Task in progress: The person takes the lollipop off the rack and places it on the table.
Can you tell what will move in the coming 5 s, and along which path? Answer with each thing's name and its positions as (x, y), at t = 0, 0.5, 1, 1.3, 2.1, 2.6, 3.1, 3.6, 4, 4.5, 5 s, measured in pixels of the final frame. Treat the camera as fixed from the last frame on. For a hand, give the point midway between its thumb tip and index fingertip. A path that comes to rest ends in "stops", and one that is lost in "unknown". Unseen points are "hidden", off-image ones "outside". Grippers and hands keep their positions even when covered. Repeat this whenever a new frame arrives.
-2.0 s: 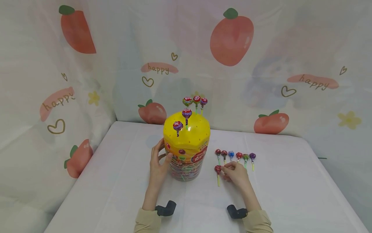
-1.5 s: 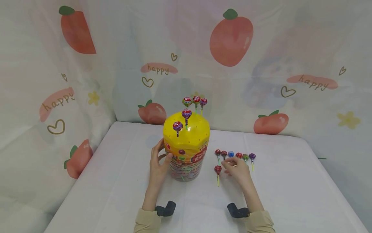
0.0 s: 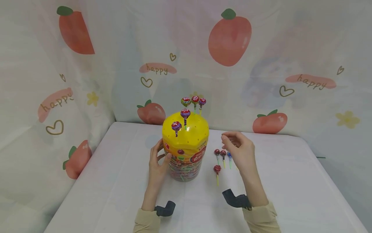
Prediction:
purple lollipop with green stick: (185, 115) (185, 115) (185, 115) (185, 115) (185, 114) (187, 112) (195, 111) (207, 120) (213, 127) (217, 139) (221, 149)
right hand: (229, 135) (219, 125) (204, 117) (198, 115) (193, 115) (194, 112) (202, 111) (214, 119) (220, 126) (225, 138) (228, 147)

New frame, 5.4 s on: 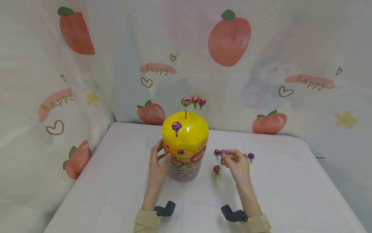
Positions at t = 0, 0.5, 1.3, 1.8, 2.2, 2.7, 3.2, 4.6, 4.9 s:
purple lollipop with green stick: (223, 154) (224, 160) (224, 166) (223, 168) stops
right hand: (230, 152) (231, 158) (232, 165) (232, 167) (232, 169) (233, 169) (234, 164) (229, 143) (227, 139)

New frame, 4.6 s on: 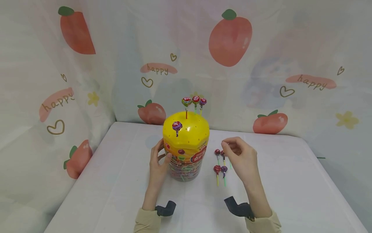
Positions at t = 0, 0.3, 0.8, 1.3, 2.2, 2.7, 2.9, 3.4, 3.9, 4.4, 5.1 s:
purple lollipop with yellow stick: (177, 127) (177, 127) (177, 127) (177, 127) (177, 127) (177, 127) (177, 127) (180, 125) (189, 130) (197, 137) (209, 148)
right hand: (229, 143) (228, 139) (215, 131) (195, 129) (186, 128) (185, 127) (185, 127) (188, 125) (197, 130) (206, 137) (216, 147)

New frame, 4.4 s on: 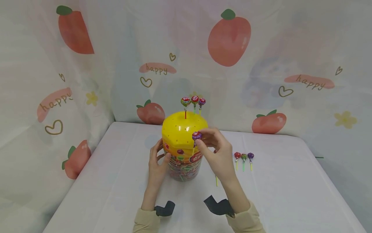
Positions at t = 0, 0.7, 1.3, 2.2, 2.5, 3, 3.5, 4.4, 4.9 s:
purple lollipop with yellow stick: (196, 137) (209, 148) (220, 158) (233, 167) (232, 169) (231, 170) stops
right hand: (205, 137) (216, 147) (228, 156) (240, 165) (239, 167) (239, 169) (239, 169) (240, 151) (234, 138)

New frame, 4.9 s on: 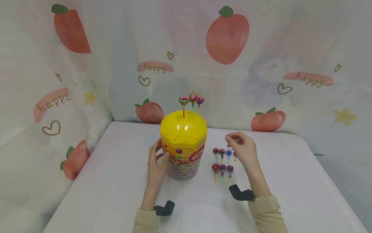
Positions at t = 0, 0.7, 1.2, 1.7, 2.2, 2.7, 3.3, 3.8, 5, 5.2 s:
purple and pink lollipop with yellow stick: (200, 101) (200, 101) (200, 101) (200, 101) (200, 101) (203, 97) (212, 100) (220, 114) (237, 151) (238, 155)
right hand: (232, 136) (223, 119) (215, 108) (208, 101) (206, 100) (209, 96) (218, 99) (226, 114) (243, 150) (244, 153)

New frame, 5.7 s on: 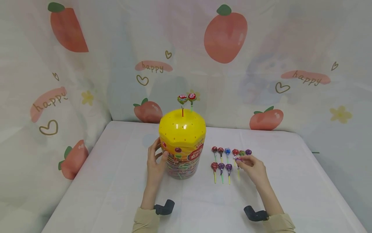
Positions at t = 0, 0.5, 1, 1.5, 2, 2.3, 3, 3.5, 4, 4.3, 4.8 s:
purple and pink lollipop with yellow stick: (238, 161) (238, 168) (236, 169) stops
right hand: (244, 159) (244, 166) (243, 168) (244, 167) (245, 161) (244, 154) (234, 133) (223, 117) (211, 104) (205, 99) (198, 97)

